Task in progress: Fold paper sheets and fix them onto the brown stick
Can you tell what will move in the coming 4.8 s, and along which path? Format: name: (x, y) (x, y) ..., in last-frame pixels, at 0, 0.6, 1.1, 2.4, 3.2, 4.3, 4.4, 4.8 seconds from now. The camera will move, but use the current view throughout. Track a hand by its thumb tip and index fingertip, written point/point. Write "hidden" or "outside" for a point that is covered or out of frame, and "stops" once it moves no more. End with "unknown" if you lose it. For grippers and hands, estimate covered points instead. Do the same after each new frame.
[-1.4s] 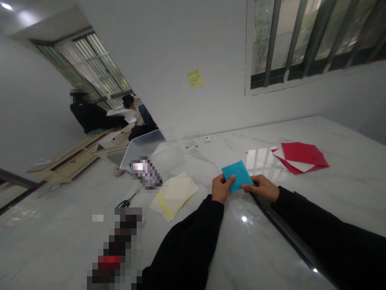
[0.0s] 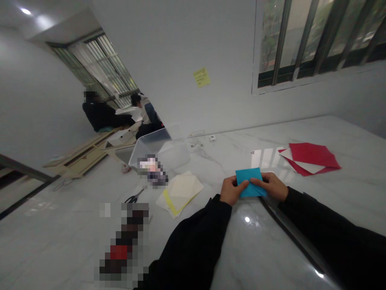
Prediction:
folded blue paper: (250, 182) (249, 180) (248, 180) (247, 179) (246, 179) (245, 177) stops
small metal pin: (253, 152) (253, 152) (253, 152) (252, 153) (256, 157) (259, 170) (258, 173) (252, 175)
right hand: (251, 180)/(248, 181) (250, 178)/(247, 179) (250, 179)/(246, 179) (254, 152)/(254, 152) (257, 157)/(258, 159) (261, 171)/(261, 172) (259, 173)/(259, 173) (254, 178)/(252, 178)

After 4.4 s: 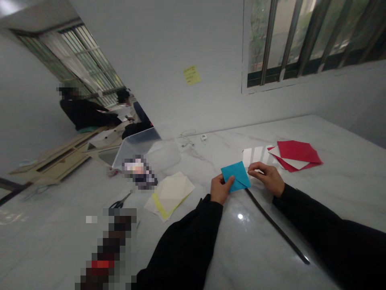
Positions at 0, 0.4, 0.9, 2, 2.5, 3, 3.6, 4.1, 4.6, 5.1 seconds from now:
folded blue paper: (236, 176) (235, 175) (237, 177) (238, 178) (240, 179) (240, 180) (240, 181) (241, 179) (249, 171) (257, 164)
long brown stick: (274, 224) (274, 224) (274, 224) (274, 224) (274, 224) (274, 224) (274, 224) (274, 224) (269, 218) (232, 209)
small metal pin: (249, 172) (243, 174) (240, 179) (240, 180) hidden hidden hidden hidden hidden hidden
left hand: (236, 176)/(235, 176) (237, 175)/(236, 174) (239, 177)/(238, 176) (241, 180)/(239, 180) (240, 179)/(239, 179) (241, 180)/(239, 180) (240, 180)/(238, 180) (240, 179)/(239, 179) (255, 196)/(255, 189) (245, 192)/(244, 187)
right hand: (249, 172)/(250, 172) (244, 177)/(243, 177) (242, 180)/(241, 180) (242, 180)/(242, 182) (242, 180)/(242, 165) (242, 180)/(241, 175) stops

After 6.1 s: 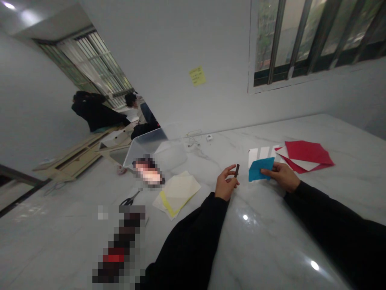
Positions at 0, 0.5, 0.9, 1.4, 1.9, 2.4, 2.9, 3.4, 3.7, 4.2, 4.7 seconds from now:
folded blue paper: (261, 169) (258, 180) (258, 179) (270, 158) (283, 149) (274, 153) (275, 153) (275, 153) (271, 157) (264, 169) (259, 180)
long brown stick: (228, 201) (230, 208) (230, 205) (238, 180) (275, 218) (273, 219) (248, 225) (233, 208) (232, 213) (243, 225) (231, 214)
left hand: (237, 181)/(236, 166) (243, 176)/(243, 170) (242, 175)/(243, 167) (215, 161)/(211, 155) (258, 207)/(263, 207) (283, 229)/(285, 224) (265, 205)/(267, 191) (246, 179)/(245, 169) (244, 176)/(242, 170) (248, 181)/(242, 165) (245, 177)/(246, 171)
right hand: (261, 170)/(259, 167) (258, 178)/(257, 177) (258, 177)/(257, 177) (269, 160)/(268, 157) (283, 151)/(284, 151) (274, 156)/(276, 156) (275, 155)/(277, 155) (275, 155)/(276, 154) (271, 158)/(270, 157) (264, 171)/(260, 169) (260, 182)/(259, 181)

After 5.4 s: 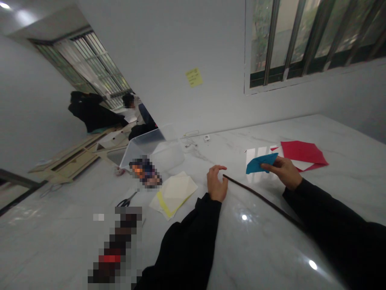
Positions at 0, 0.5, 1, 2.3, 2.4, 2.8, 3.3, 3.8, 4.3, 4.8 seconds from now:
folded blue paper: (262, 163) (267, 157) (265, 158) (252, 182) (253, 181) (254, 180) (257, 182) (257, 181) (256, 177) (253, 177)
long brown stick: (265, 201) (257, 183) (243, 190) (226, 212) (226, 213) (229, 219) (226, 212) (225, 212) (224, 215) (225, 216)
left hand: (226, 179)/(228, 171) (240, 191)/(240, 191) (243, 189)/(242, 186) (232, 172)/(233, 170) (234, 173)/(234, 168) (239, 176)/(241, 173) (248, 187)/(249, 175) (248, 187)/(250, 178) (249, 188)/(249, 179) (250, 193)/(249, 182)
right hand: (261, 166)/(260, 164) (267, 159)/(266, 155) (266, 159)/(265, 155) (253, 183)/(250, 181) (253, 183)/(250, 180) (255, 181)/(252, 180) (257, 180)/(256, 178) (257, 180)/(256, 177) (256, 180)/(254, 177) (254, 180)/(249, 177)

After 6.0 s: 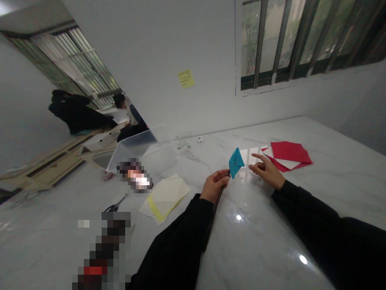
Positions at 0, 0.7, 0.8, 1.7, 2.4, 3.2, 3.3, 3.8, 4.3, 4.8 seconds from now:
right hand: (250, 166)/(251, 155) (245, 171)/(245, 164) (245, 172)/(246, 165) (247, 174)/(246, 163) (245, 176)/(244, 173) (247, 171)/(249, 167) (246, 172)/(251, 181) (248, 167)/(248, 174) (250, 167)/(248, 163) (252, 165)/(250, 165)

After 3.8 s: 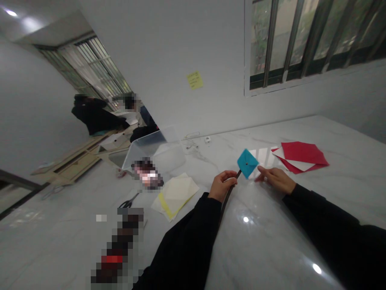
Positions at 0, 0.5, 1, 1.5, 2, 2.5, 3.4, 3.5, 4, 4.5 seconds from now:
right hand: (257, 167)/(257, 174) (259, 167)/(257, 163) (261, 165)/(259, 165) (259, 168)/(257, 164) (258, 167)/(263, 158) (258, 168)/(257, 168) (257, 168)/(258, 166) (257, 170)/(258, 176) (258, 168)/(258, 169) (259, 169)/(264, 153)

